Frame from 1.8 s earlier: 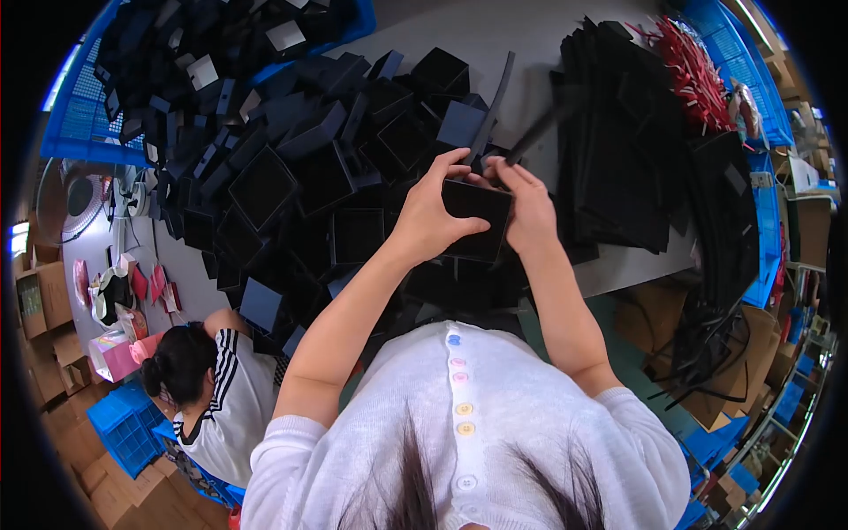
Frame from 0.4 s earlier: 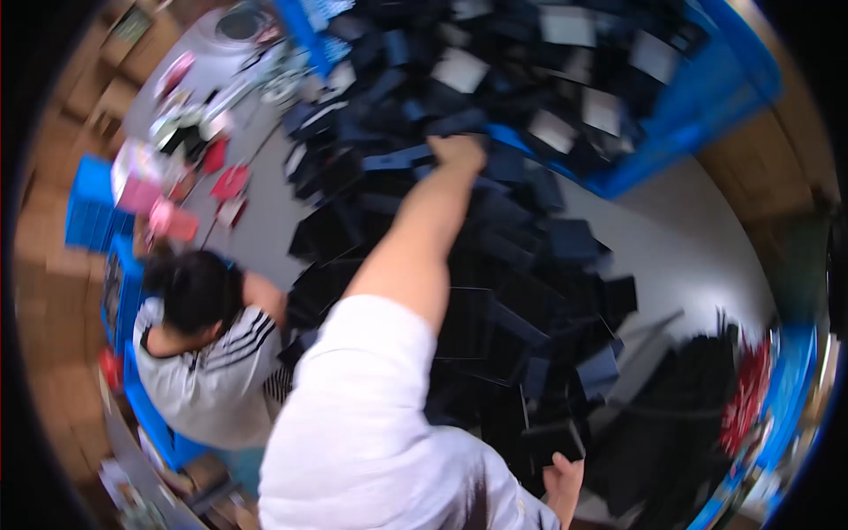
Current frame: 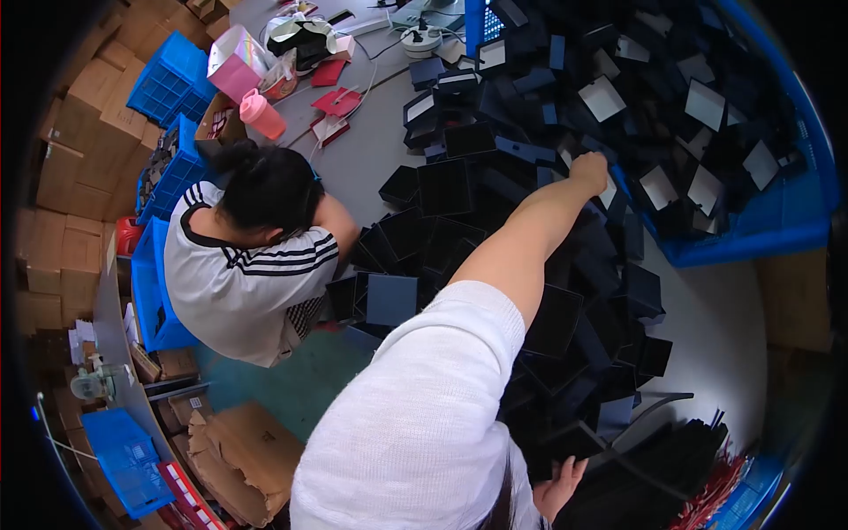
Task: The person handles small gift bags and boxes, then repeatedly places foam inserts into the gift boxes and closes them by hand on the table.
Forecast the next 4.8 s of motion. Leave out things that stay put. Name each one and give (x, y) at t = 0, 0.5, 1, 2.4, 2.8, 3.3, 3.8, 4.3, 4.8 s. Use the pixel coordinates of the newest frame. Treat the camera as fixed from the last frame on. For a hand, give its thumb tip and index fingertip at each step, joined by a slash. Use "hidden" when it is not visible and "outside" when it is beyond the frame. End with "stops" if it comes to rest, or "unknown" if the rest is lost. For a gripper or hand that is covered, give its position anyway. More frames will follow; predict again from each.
navy gift box: (591, 180) (626, 436) (538, 457) hidden hidden hidden hidden hidden hidden
black square foam insert: (572, 448) (633, 464) (547, 457) hidden hidden hidden hidden hidden hidden
navy gift box: hidden hidden hidden (425, 98) (423, 54) (627, 227) (539, 472) (550, 478) (595, 434)
black square foam insert: hidden hidden hidden hidden (523, 484) outside outside (557, 482) (598, 437)
left hand: (602, 177)/(599, 163) (642, 426)/(680, 392) (556, 439)/(571, 423) (420, 102)/(420, 105) (420, 64)/(426, 66) (656, 297)/(676, 277) (571, 484)/(573, 478) (585, 480)/(593, 473) (590, 463)/(641, 413)
right hand: (576, 457)/(587, 445) (639, 473)/(659, 449) (570, 464)/(581, 447) (462, 467)/(489, 474) (502, 491)/(530, 501) outside outside (543, 512)/(566, 501) (572, 482)/(585, 487)

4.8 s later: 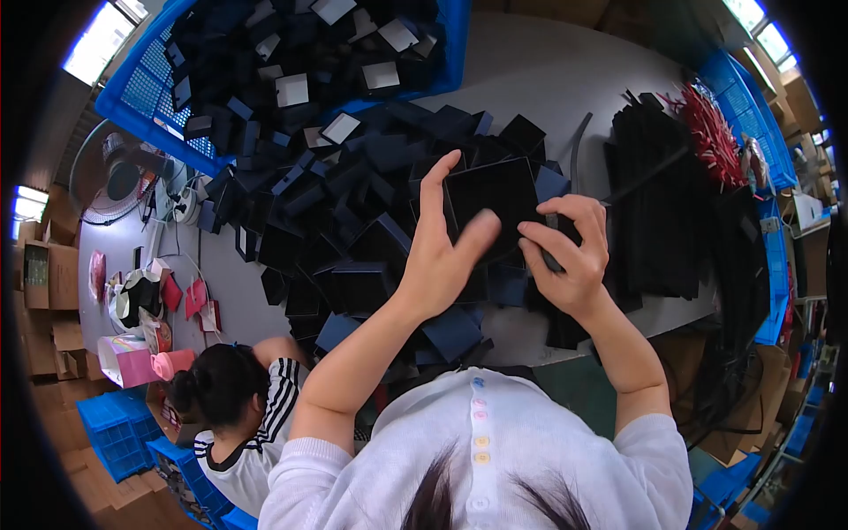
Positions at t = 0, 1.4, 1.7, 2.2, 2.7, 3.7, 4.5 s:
navy gift box: (492, 209) (379, 260) (379, 260) (379, 260) (379, 260) (379, 260) hidden
black square foam insert: (492, 207) (376, 263) (376, 263) (376, 263) (376, 263) (376, 263) hidden
navy gift box: (341, 129) (341, 129) (348, 128) (409, 136) (399, 150) (440, 175) (440, 175)
black square foam insert: hidden (541, 286) (554, 232) (470, 153) (449, 154) (438, 189) (438, 189)
black square foam insert: hidden hidden hidden hidden hidden (458, 362) (384, 255)
left hand: (488, 218)/(463, 157) (334, 130)/(317, 138) (330, 124)/(324, 120) (360, 108)/(370, 92) (349, 133)/(343, 122) (291, 180)/(254, 154) (356, 211)/(354, 165)
right hand: (529, 246)/(528, 232) (497, 272)/(494, 221) (502, 194)/(505, 158) (432, 159)/(397, 113) (443, 163)/(416, 125) (429, 336)/(400, 341) (410, 296)/(400, 236)

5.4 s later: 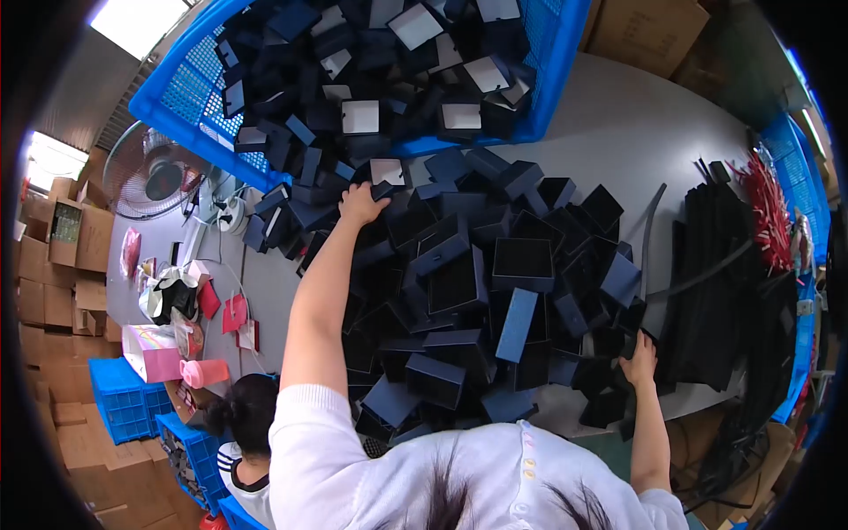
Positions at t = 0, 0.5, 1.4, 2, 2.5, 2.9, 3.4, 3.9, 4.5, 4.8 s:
navy gift box: (371, 189) (424, 215) (491, 284) (497, 314) hidden hidden hidden hidden hidden hidden
black square foam insert: (623, 344) (634, 290) (493, 285) (497, 315) hidden hidden hidden hidden hidden hidden
black square foam insert: hidden hidden hidden (634, 337) (639, 306) (696, 432) (698, 446) (699, 459) (700, 406) (706, 370)
left hand: (386, 202)/(371, 186) (440, 266)/(427, 259) (547, 331)/(529, 265) (372, 161)/(349, 152) (667, 238)/(644, 192) (736, 458)/(741, 436) (705, 504)/(700, 505) (722, 482)/(722, 485) (727, 445)/(732, 434) (635, 222)/(635, 199)
right hand: (625, 360)/(642, 331) (659, 293)/(662, 276) (584, 301)/(580, 280) (631, 342)/(654, 334) (649, 333)/(709, 294) outside/(750, 500) (678, 518)/(713, 497) (698, 511)/(718, 514) (726, 456)/(760, 438) (722, 384)/(728, 375)

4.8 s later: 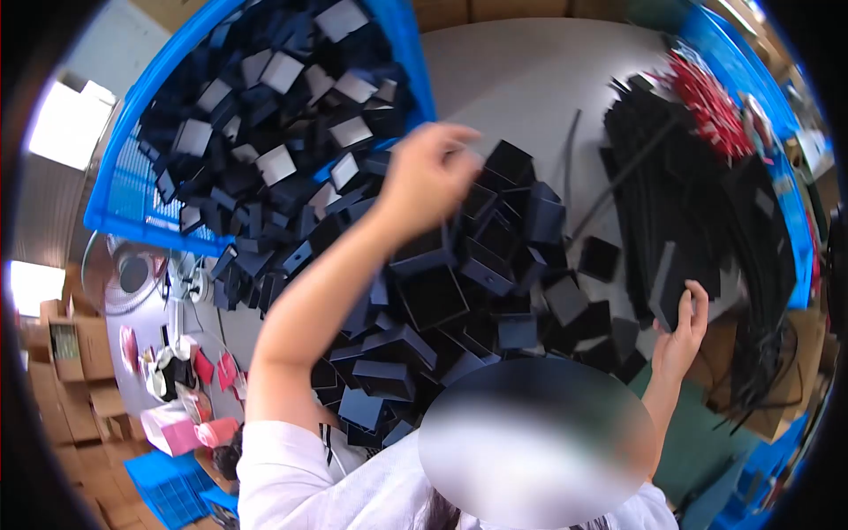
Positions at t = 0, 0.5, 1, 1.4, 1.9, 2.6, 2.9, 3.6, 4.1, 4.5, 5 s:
black square foam insert: (673, 285) (616, 216) (481, 234) (463, 263) (435, 295) hidden hidden hidden hidden hidden hidden
navy gift box: hidden (335, 162) (472, 239) (462, 260) (432, 289) hidden hidden hidden hidden hidden hidden
navy gift box: hidden hidden hidden hidden (308, 159) (301, 170) (454, 237) (488, 254) (420, 271) stops
black square foam insert: hidden hidden hidden hidden (566, 288) (565, 210) (492, 225) (491, 252) (420, 271) stops
navy gift box: hidden hidden hidden hidden hidden hidden hidden hidden (253, 216) (245, 216) (359, 256)
left hand: (476, 162)/(476, 141) (331, 171)/(323, 175) (468, 218)/(476, 186) (473, 236)/(476, 216) (322, 162)/(301, 151) (328, 194)/(294, 143) (485, 298)/(439, 177) (482, 265)/(452, 204) (272, 218)/(251, 215) (233, 219)/(220, 210) (341, 261)/(344, 227)
right hand: (689, 294)/(693, 282) (630, 203)/(633, 193) (522, 229)/(531, 210) (510, 281)/(529, 223) (583, 288)/(585, 266) (594, 204)/(596, 200) (528, 211)/(529, 196) (546, 232)/(545, 203) (590, 270)/(613, 251) (586, 258)/(606, 255) (562, 347)/(574, 315)

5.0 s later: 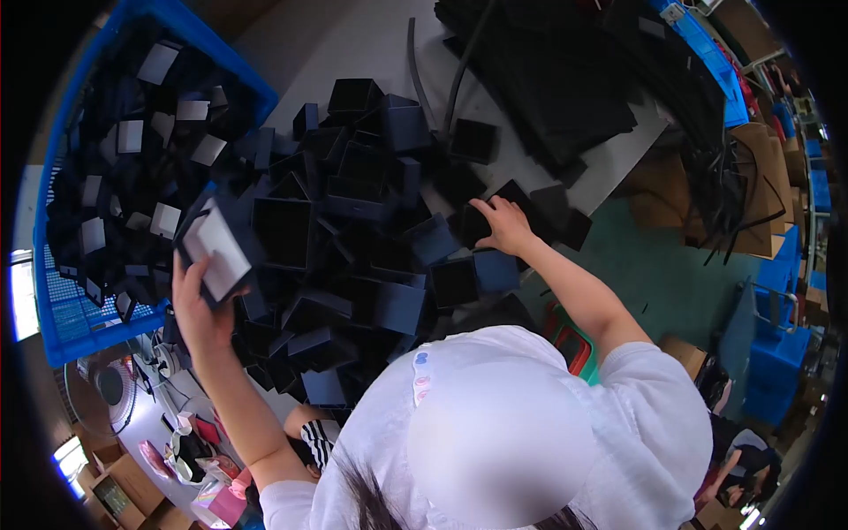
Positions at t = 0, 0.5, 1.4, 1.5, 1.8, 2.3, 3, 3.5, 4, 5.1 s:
navy gift box: (217, 248) (409, 225) (584, 329) (588, 348) (609, 356) (582, 378) (534, 367) (474, 353) hidden hidden
black square foam insert: (480, 223) (487, 206) (581, 335) (588, 350) (608, 358) hidden hidden (474, 350) hidden hidden
black square foam insert: hidden hidden (525, 279) (525, 279) (525, 279) (525, 279) (521, 278) (624, 304) (641, 330) (621, 321)
left hand: (201, 259)/(198, 231) (391, 207)/(372, 175) (577, 312)/(575, 307) (590, 318)/(587, 313) (621, 337)/(617, 332) (584, 385)/(582, 364) (512, 355)/(499, 338) (466, 342)/(448, 319) (642, 316)/(642, 309) (616, 308)/(617, 308)
right hand: (485, 240)/(479, 203) (501, 164)/(498, 160) (585, 345)/(613, 314) (591, 351)/(635, 322) (642, 357)/(649, 347) (539, 348)/(541, 347) (515, 283)/(524, 284) (630, 313)/(622, 303) (636, 330)/(637, 315) (625, 314)/(629, 300)

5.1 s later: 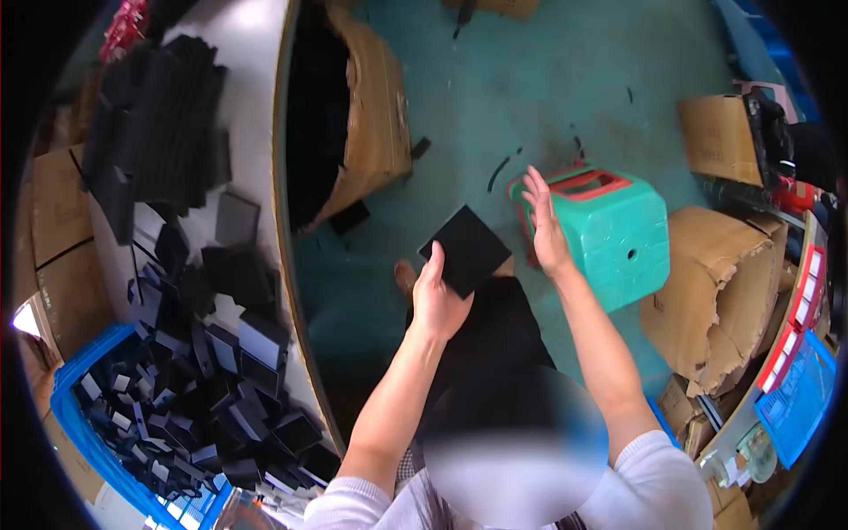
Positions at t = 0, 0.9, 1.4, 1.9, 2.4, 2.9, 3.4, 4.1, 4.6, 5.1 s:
black square foam insert: (465, 250) (500, 244) (574, 251) outside (235, 515) (186, 438) (167, 316) hidden hidden hidden
long black foam piece: (348, 217) (362, 214) (445, 196) outside (205, 529) (166, 438) hidden hidden hidden hidden
navy gift box: hidden hidden hidden hidden hidden hidden hidden (222, 466) (191, 501) (175, 497)
black square foam insert: hidden hidden hidden hidden hidden hidden hidden (162, 260) (139, 458) (173, 493)
left hand: (439, 233)/(466, 213) (361, 224)/(347, 214) (427, 212)/(436, 191) (428, 526)/(372, 438) (214, 508)/(210, 491) (176, 422)/(177, 410) (155, 336)/(163, 327) (230, 456)/(216, 462) (203, 503)/(187, 506) (193, 505)/(166, 494)
right hand: (484, 215)/(491, 170) (508, 251)/(515, 243) (598, 245)/(593, 223) (741, 521)/(793, 438) (232, 508)/(218, 477) (186, 433)/(186, 420) (158, 308)/(166, 290) (140, 259)/(139, 232) (130, 459)/(123, 449) (160, 485)/(147, 481)

